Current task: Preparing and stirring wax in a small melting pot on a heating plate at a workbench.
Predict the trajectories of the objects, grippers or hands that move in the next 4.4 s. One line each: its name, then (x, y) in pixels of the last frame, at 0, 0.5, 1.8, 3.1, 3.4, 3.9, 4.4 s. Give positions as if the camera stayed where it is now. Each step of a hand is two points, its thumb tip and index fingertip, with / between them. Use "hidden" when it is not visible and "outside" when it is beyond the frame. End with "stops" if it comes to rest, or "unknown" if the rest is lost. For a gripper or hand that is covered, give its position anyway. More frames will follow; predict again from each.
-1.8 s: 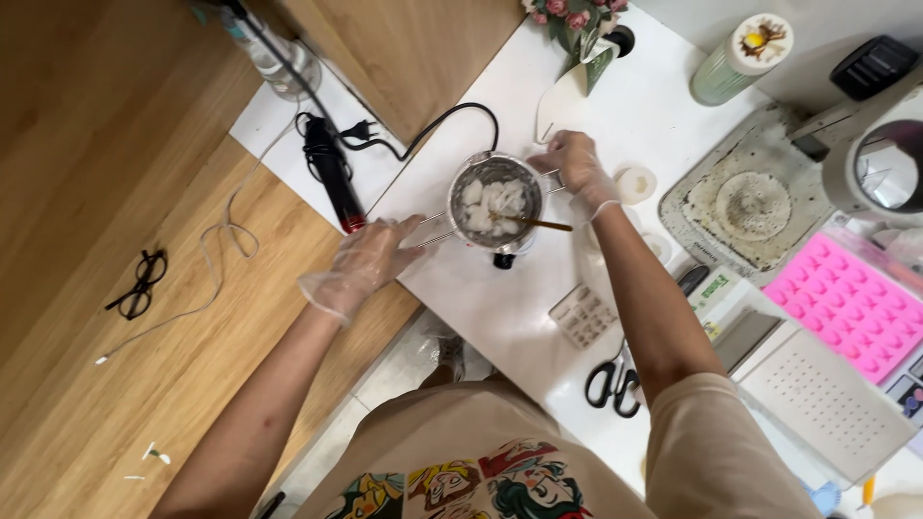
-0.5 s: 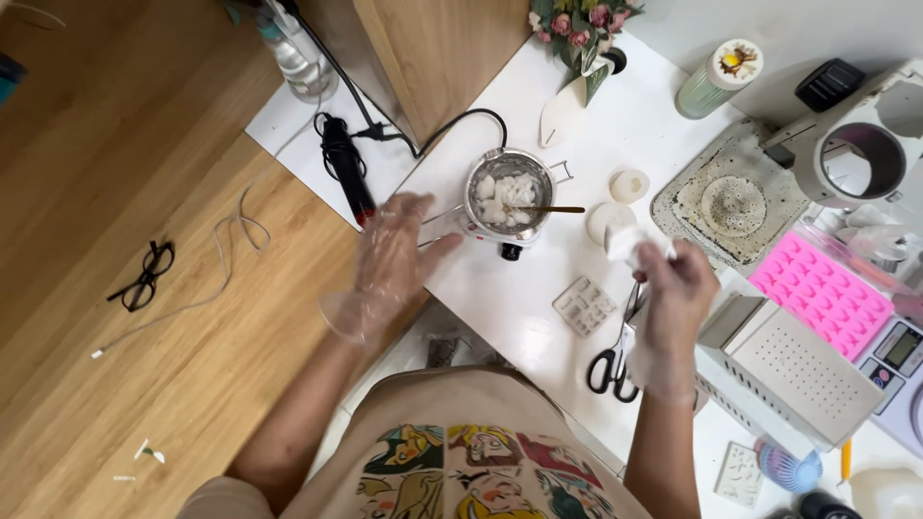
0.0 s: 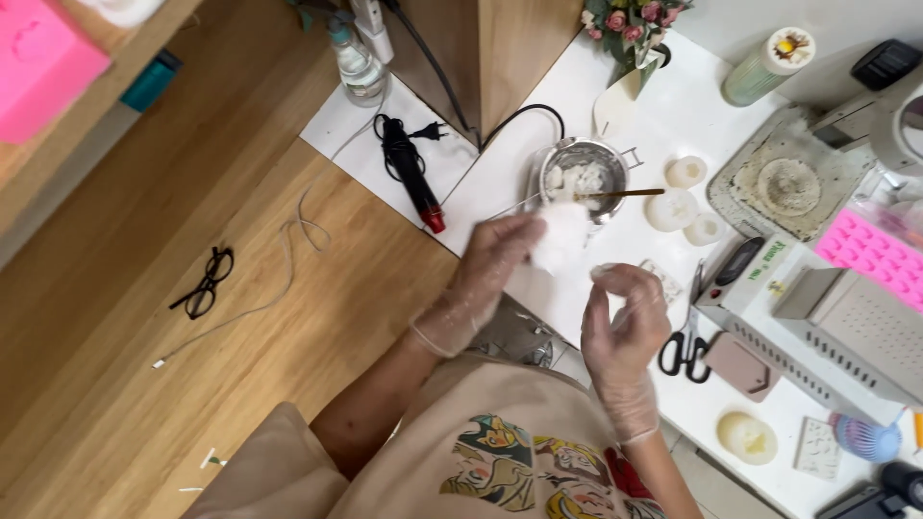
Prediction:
steel melting pot with wire handle: (583, 179) (583, 179) (576, 149) (588, 151) stops
white paper tissue: (560, 236) (466, 176) (540, 112) (522, 164) (555, 198) (547, 193) (528, 112)
left hand: (546, 227)/(561, 223) (465, 168)/(466, 154) (536, 131)/(532, 127) (521, 177)/(521, 177) (546, 206)/(547, 203) (536, 193)/(534, 193) (521, 117)/(522, 120)
right hand: (586, 289)/(590, 276) (518, 224)/(507, 220) (571, 237)/(544, 241) (580, 237)/(554, 242) stops

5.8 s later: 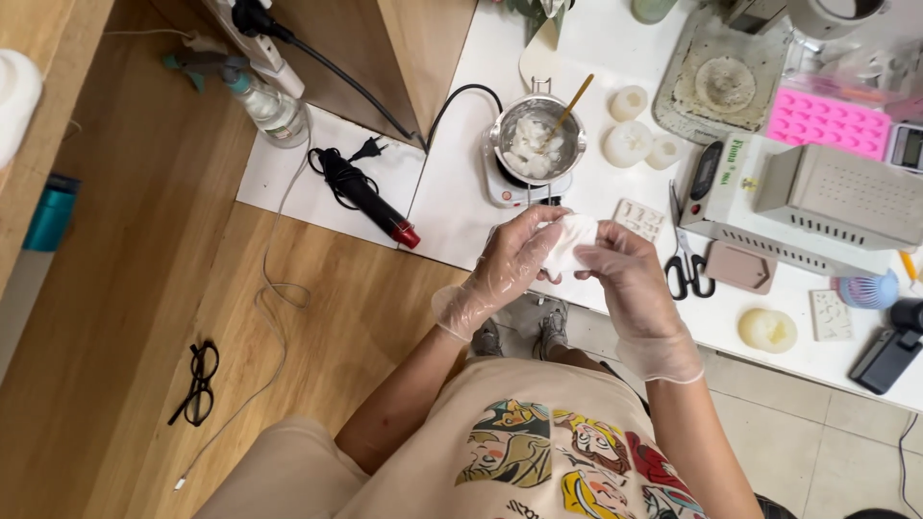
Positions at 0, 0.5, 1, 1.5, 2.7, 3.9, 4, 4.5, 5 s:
thin gold stirring spoon: (570, 107) (570, 107) (570, 107) (570, 107) (559, 136) (577, 145) (584, 131) (575, 142) (565, 133)
white paper tissue: (568, 242) (661, 213) (687, 76) (703, 9) stops
left hand: (557, 228)/(570, 219) (642, 217)/(642, 196) (674, 79)/(666, 85) (663, 45)/(631, 26) (517, 216)/(521, 224) (513, 225)/(505, 228) stops
right hand: (581, 250)/(576, 237) (677, 226)/(677, 189) (841, 195)/(824, 182) (846, 187)/(829, 177) (576, 138)/(565, 138) (597, 133)/(585, 134) (602, 126)/(590, 126) (596, 138)/(589, 139) (579, 128)/(600, 142)

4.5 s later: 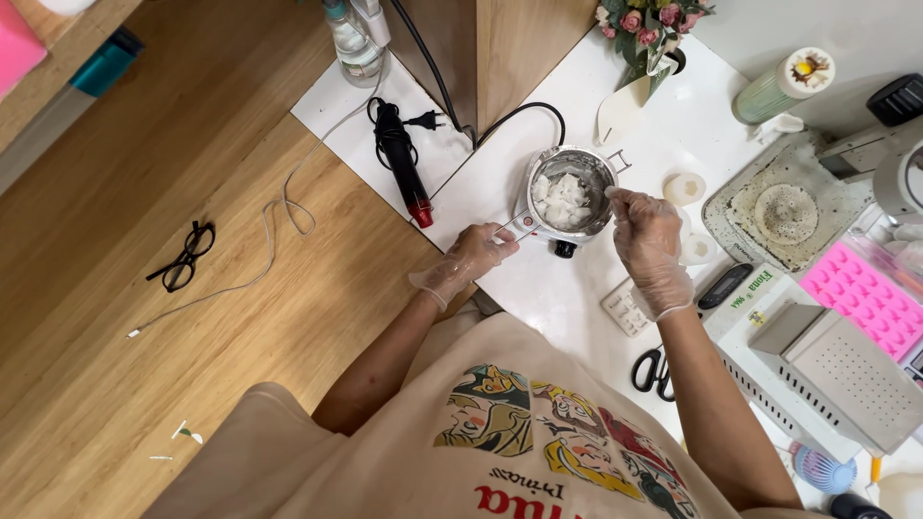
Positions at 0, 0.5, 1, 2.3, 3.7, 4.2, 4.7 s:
thin gold stirring spoon: (600, 196) (594, 184) (597, 166) (590, 180) (578, 194) (583, 208) (592, 199)
right hand: (620, 200)/(613, 198) (608, 185)/(622, 205) (607, 175)/(602, 170) (595, 166)/(593, 173) (595, 184)/(581, 191) (601, 190)/(589, 200) (604, 196)/(591, 194)

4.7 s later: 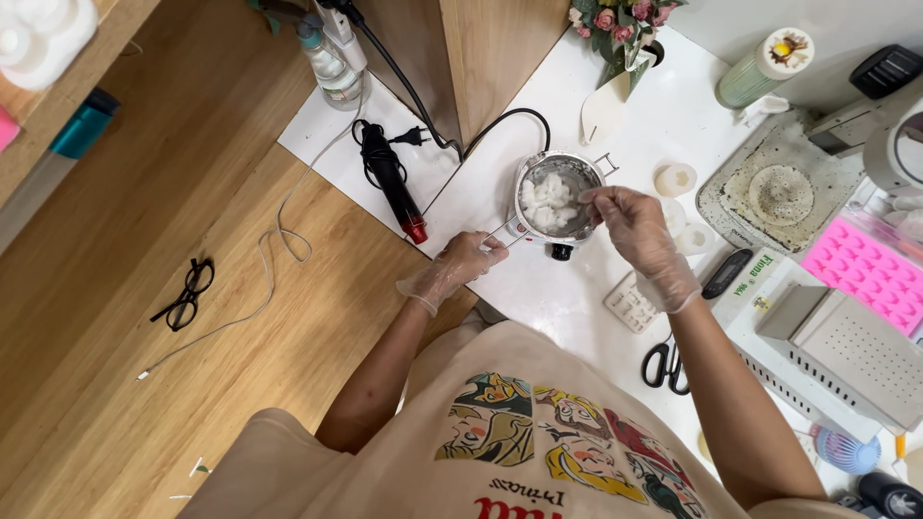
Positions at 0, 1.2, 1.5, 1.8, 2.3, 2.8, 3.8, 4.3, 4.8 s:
thin gold stirring spoon: (583, 206) (579, 213) (601, 209) (599, 209) (591, 221) (602, 211) (615, 232) stops
small round translucent silicone mold: (695, 238) (695, 238) (695, 238) (695, 238) (695, 238) (695, 238) (695, 238) (703, 241) (852, 403)
left hand: (506, 252)/(498, 252) (500, 253)/(494, 219) (497, 253)/(493, 219) (498, 252)/(493, 218) (501, 249)/(494, 218) (501, 250)/(496, 216) (501, 256)/(477, 209) (468, 243)/(454, 193) (818, 384)/(837, 346)
right hand: (594, 202)/(581, 201) (589, 215)/(584, 209) (620, 205)/(612, 200) (614, 212)/(599, 210) (601, 233)/(595, 232) (615, 210)/(605, 208) (694, 254)/(723, 222) (693, 245)/(729, 237) (768, 384)/(864, 371)

